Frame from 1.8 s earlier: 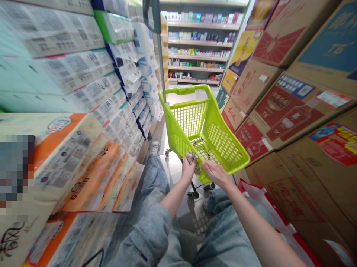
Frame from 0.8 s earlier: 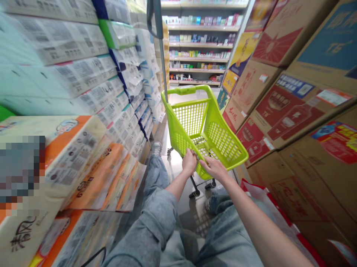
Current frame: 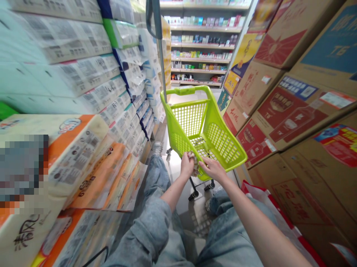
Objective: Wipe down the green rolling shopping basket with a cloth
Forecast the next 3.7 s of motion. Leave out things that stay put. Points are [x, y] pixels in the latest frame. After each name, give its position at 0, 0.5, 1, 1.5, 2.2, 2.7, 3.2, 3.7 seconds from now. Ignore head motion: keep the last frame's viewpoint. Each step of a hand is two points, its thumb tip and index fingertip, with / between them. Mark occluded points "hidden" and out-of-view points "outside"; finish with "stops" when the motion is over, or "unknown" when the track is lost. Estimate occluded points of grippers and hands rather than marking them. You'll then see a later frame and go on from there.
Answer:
patterned cleaning cloth: [194, 163] [193, 149] [201, 156] [203, 161] [189, 154] [187, 153] [189, 152] [181, 157]
left hand: [192, 157]/[192, 155] [194, 143]/[190, 142] [201, 147]/[199, 151] [202, 152]/[199, 156] [186, 151]/[187, 151] [186, 148]/[183, 147] [187, 145]/[185, 146] [176, 152]/[177, 152]
right hand: [200, 162]/[196, 158] [206, 165]/[203, 165] [215, 169]/[211, 168] [207, 159]/[206, 161] [208, 161]/[208, 162] [208, 161]/[208, 162] [207, 161]/[207, 161] [211, 161]/[210, 163]

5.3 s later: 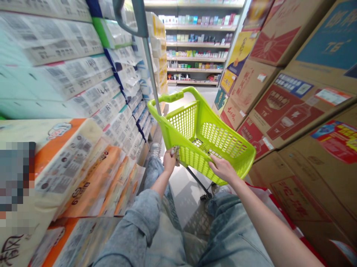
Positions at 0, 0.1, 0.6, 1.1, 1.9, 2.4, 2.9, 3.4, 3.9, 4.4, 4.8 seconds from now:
patterned cleaning cloth: [176, 154] [177, 154] [174, 155] [174, 155] [192, 164] [199, 155] [186, 136] [197, 145] [199, 149] [189, 142] [206, 154]
left hand: [175, 153]/[175, 151] [176, 151]/[177, 150] [175, 148]/[170, 147] [173, 150]/[171, 149] [192, 157]/[190, 160] [200, 156]/[200, 156] [188, 135]/[186, 133] [199, 141]/[197, 136] [197, 155]/[201, 150] [189, 145]/[190, 142] [207, 158]/[208, 156]

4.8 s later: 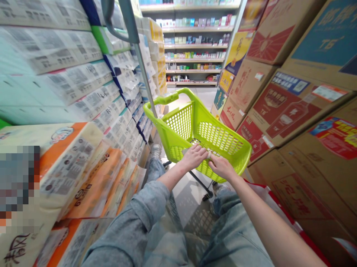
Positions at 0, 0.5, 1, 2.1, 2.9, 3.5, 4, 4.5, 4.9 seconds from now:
patterned cleaning cloth: [205, 154] [180, 136] [174, 133] [171, 153] [201, 159] [175, 149] [177, 149] [181, 136] [175, 136]
left hand: [206, 158]/[207, 156] [177, 137]/[179, 136] [171, 135]/[173, 132] [166, 144]/[167, 145] [200, 152]/[200, 157] [173, 145]/[174, 146] [176, 144]/[176, 146] [184, 141]/[185, 138] [177, 134]/[175, 134]
right hand: [210, 162]/[208, 161] [213, 159]/[210, 158] [215, 156]/[213, 155] [205, 148]/[204, 150] [209, 150]/[208, 153] [207, 151]/[208, 156] stops

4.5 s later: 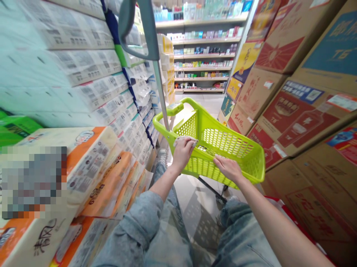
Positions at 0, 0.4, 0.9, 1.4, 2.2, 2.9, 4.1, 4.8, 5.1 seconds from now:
green rolling shopping basket: [210, 145] [210, 145] [212, 144] [209, 142] [207, 139] [217, 144] [219, 147] stops
patterned cleaning cloth: [190, 142] [184, 141] [192, 146] [191, 144] [195, 140] [205, 147] [181, 154] [186, 161] [187, 163]
left hand: [193, 146]/[194, 143] [186, 139]/[184, 139] [194, 140]/[190, 140] [192, 137]/[188, 139] [198, 140]/[193, 138] [206, 149]/[203, 145] [181, 154]/[179, 149] [186, 163]/[183, 157] [188, 164]/[185, 158]
right hand: [214, 160]/[216, 164] [215, 160]/[215, 163] [219, 158]/[219, 161] [216, 156]/[217, 158] [219, 149]/[221, 152] [206, 152]/[205, 154] [206, 154]/[211, 159] stops

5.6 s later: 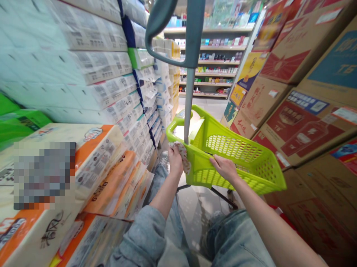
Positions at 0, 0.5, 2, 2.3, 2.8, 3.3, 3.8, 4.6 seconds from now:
green rolling shopping basket: [222, 152] [222, 153] [224, 154] [226, 154] [229, 158] stops
patterned cleaning cloth: [181, 155] [176, 144] [172, 122] [175, 130] [177, 139] [178, 138] [178, 142] [172, 138]
left hand: [174, 144]/[178, 144] [174, 142]/[165, 134] [172, 120]/[173, 121] [179, 134]/[179, 135] [187, 151]/[191, 146] [188, 147]/[188, 145] [177, 136]/[177, 137] [171, 125]/[171, 126]
right hand: [210, 159]/[214, 165] [208, 159]/[213, 165] [210, 160]/[214, 165] [211, 160]/[215, 166] [216, 164]/[221, 169] [217, 165]/[221, 170] [214, 163]/[217, 168] [214, 163]/[218, 168]

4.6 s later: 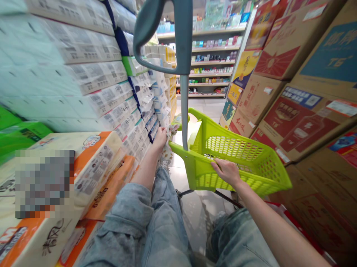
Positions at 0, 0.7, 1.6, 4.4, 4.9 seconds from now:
patterned cleaning cloth: [168, 141] [183, 150] [193, 149] [240, 107] [236, 132]
left hand: [167, 128]/[167, 129] [181, 144]/[175, 134] [188, 143]/[187, 146] [232, 102]/[240, 103] [240, 117]/[242, 121]
right hand: [212, 163]/[216, 168] [226, 162]/[222, 159] [217, 154]/[211, 164] [221, 148]/[215, 159] [224, 153]/[220, 161]

